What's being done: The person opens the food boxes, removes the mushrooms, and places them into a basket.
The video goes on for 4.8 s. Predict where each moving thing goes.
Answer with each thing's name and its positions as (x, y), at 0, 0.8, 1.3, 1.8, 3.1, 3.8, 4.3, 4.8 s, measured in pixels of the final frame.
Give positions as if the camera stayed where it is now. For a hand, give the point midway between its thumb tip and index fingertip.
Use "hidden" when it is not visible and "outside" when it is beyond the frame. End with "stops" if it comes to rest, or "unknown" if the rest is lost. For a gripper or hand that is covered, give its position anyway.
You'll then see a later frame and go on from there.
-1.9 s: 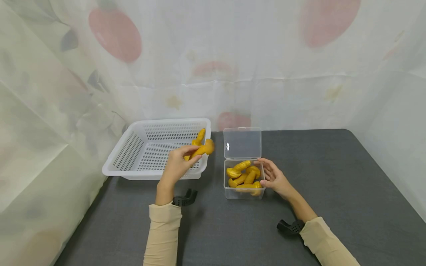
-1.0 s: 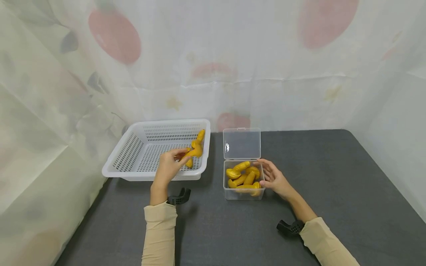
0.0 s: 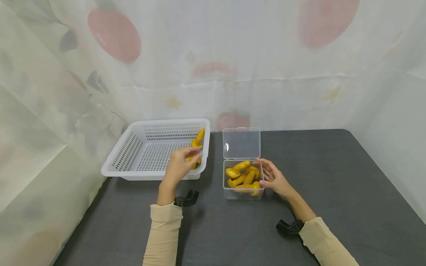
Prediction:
yellow mushroom: (237, 169) (237, 169) (237, 169) (237, 169) (243, 171) (242, 168) (238, 164) (227, 158)
left hand: (196, 153) (209, 156) (222, 162) (233, 168) (239, 171) (240, 168) (235, 164) (221, 155)

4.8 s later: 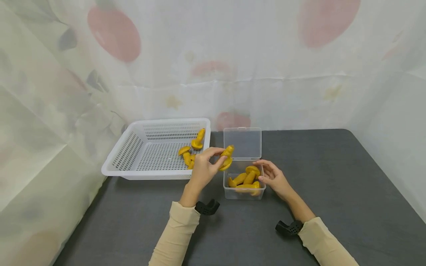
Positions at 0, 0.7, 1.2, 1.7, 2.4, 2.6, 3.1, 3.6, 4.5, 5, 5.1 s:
yellow mushroom: (227, 157) (207, 148) (198, 147) (188, 147) (160, 165) stops
left hand: (222, 155) (202, 147) (192, 144) (183, 144) (185, 145) (188, 145) (198, 148) (212, 156) (237, 174) (242, 182) (242, 183)

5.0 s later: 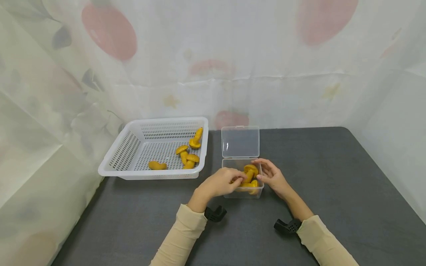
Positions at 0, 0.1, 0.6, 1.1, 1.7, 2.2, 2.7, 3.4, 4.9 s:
yellow mushroom: (249, 187) (249, 187) (249, 187) (251, 187) (252, 187) (252, 183) (247, 177) (236, 168) (189, 149)
left hand: (240, 181) (240, 182) (242, 184) (243, 185) (245, 186) (244, 179) (239, 173) (226, 163) (177, 147)

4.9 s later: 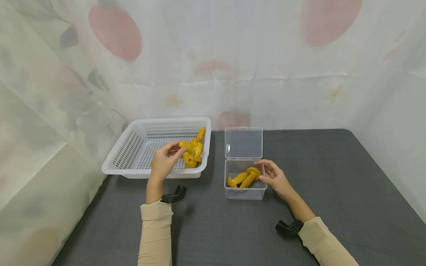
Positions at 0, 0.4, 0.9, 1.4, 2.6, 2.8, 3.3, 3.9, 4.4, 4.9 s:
yellow mushroom: (191, 149) (187, 153) (190, 165) stops
left hand: (179, 147) (173, 146) (182, 146) (201, 150) (243, 170) (246, 170) (251, 170) (250, 176) (251, 174) (244, 164)

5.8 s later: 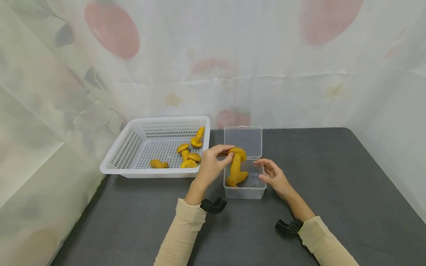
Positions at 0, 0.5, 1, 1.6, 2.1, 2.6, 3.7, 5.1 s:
yellow mushroom: (236, 162) (219, 154) (200, 148) (192, 148) stops
left hand: (230, 151) (210, 142) (188, 138) (178, 138) (179, 138) (193, 140) (229, 158) (242, 179)

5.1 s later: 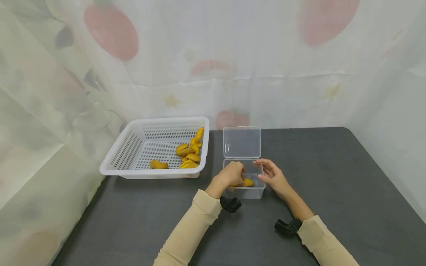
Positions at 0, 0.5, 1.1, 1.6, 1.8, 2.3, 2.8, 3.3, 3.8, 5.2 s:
yellow mushroom: (242, 183) (246, 179) (246, 174) (242, 169) (241, 167) (237, 163) (228, 159) (216, 156) (199, 154) (174, 159)
left hand: (241, 179) (245, 179) (246, 172) (243, 166) (241, 165) (237, 160) (228, 155) (213, 152) (196, 150) (169, 151)

